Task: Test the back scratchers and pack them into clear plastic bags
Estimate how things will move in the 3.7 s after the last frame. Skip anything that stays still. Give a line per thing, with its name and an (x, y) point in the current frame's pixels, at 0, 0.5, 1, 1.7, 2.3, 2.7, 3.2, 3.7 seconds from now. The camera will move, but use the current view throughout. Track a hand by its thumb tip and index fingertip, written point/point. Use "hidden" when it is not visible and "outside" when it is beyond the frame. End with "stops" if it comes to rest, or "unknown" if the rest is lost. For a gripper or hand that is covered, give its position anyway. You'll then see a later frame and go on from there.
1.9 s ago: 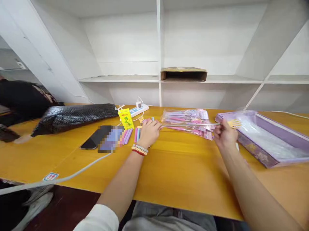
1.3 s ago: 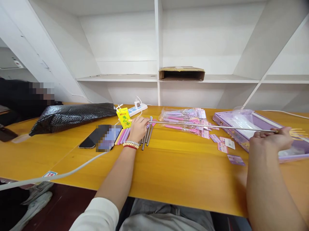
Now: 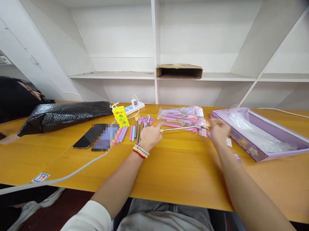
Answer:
yellow telescopic back scratcher: (182, 128) (171, 133) (169, 135) (169, 133) (172, 133) (174, 138) (169, 132) (168, 135)
left hand: (159, 132)/(159, 128) (170, 136)/(166, 134) (171, 137)/(169, 137) (167, 135)/(159, 135) (162, 135)/(165, 131) (170, 143)/(169, 142) (168, 138)/(165, 139) (169, 140)/(167, 139)
right hand: (211, 119)/(212, 122) (186, 126)/(184, 130) (181, 132)/(183, 135) (181, 137)/(182, 135) (185, 134)/(186, 133) (184, 136)/(184, 125) (240, 125)/(244, 121) (248, 136)/(246, 135)

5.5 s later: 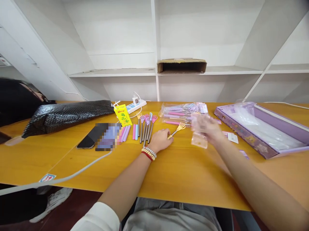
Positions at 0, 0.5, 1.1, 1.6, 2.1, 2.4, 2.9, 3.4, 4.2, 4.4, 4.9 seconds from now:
yellow telescopic back scratcher: (173, 134) (174, 138) (174, 138) (174, 138) (174, 138) (178, 134) (173, 129) (183, 136) (177, 138) (177, 137) (182, 137)
clear plastic bag: hidden (178, 141) (179, 121) (213, 108) (184, 127) (186, 127) (197, 123) (201, 119) (196, 120) (197, 119) (199, 120)
left hand: (173, 138)/(170, 135) (172, 127)/(174, 131) (166, 124)/(169, 122) (180, 147)/(189, 138) (182, 135)/(186, 130) (180, 138)/(178, 130) (172, 132)/(173, 132) (182, 137)/(180, 139) (180, 138)/(177, 139) (180, 139)/(177, 140) (182, 137)/(182, 139)

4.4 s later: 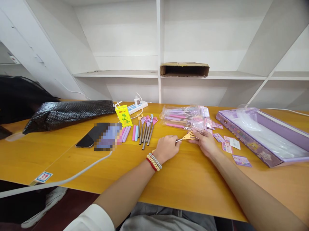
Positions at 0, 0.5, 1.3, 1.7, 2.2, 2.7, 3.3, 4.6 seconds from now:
yellow telescopic back scratcher: (178, 141) (183, 141) (181, 150) (180, 148) (180, 148) (179, 146) (186, 138) (191, 132)
clear plastic bag: (198, 123) (200, 124) (197, 125) (192, 122) (193, 122) (198, 122) (203, 125) (203, 122)
left hand: (180, 142)/(177, 143) (183, 141)/(182, 142) (187, 142)/(189, 148) (186, 138)/(184, 140) (187, 139)/(190, 137) (187, 140)/(186, 145) (186, 147)/(183, 147) (186, 138)/(179, 140)
right hand: (193, 131)/(192, 131) (197, 129)/(195, 129) (197, 129)/(193, 128) (194, 131)/(188, 130) (190, 136)/(186, 135) (196, 130)/(191, 133) (199, 127)/(196, 130) (193, 131)/(191, 133)

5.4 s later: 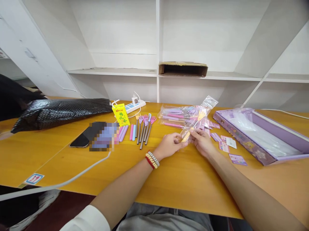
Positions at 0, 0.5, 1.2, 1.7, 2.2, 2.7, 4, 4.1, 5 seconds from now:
yellow telescopic back scratcher: (192, 128) (191, 126) (185, 130) (188, 129) (188, 125) (194, 124) (188, 130) (188, 128) (189, 127)
clear plastic bag: (197, 119) (192, 120) (185, 127) (188, 128) (188, 122) (196, 120) (190, 124) stops
left hand: (187, 146)/(185, 139) (187, 151)/(186, 136) (187, 148)/(187, 134) (181, 158)/(190, 134) (187, 142)/(185, 143) (185, 140)/(179, 137) (183, 143)/(180, 144) (183, 142)/(181, 143) (183, 139)/(179, 136)
right hand: (191, 130)/(189, 132) (187, 136)/(184, 136) (186, 137)/(185, 140) (188, 136)/(187, 136) (187, 137)/(184, 136) (186, 141)/(184, 136) (184, 145)/(183, 143) (184, 144)/(183, 143) (184, 142)/(182, 139)

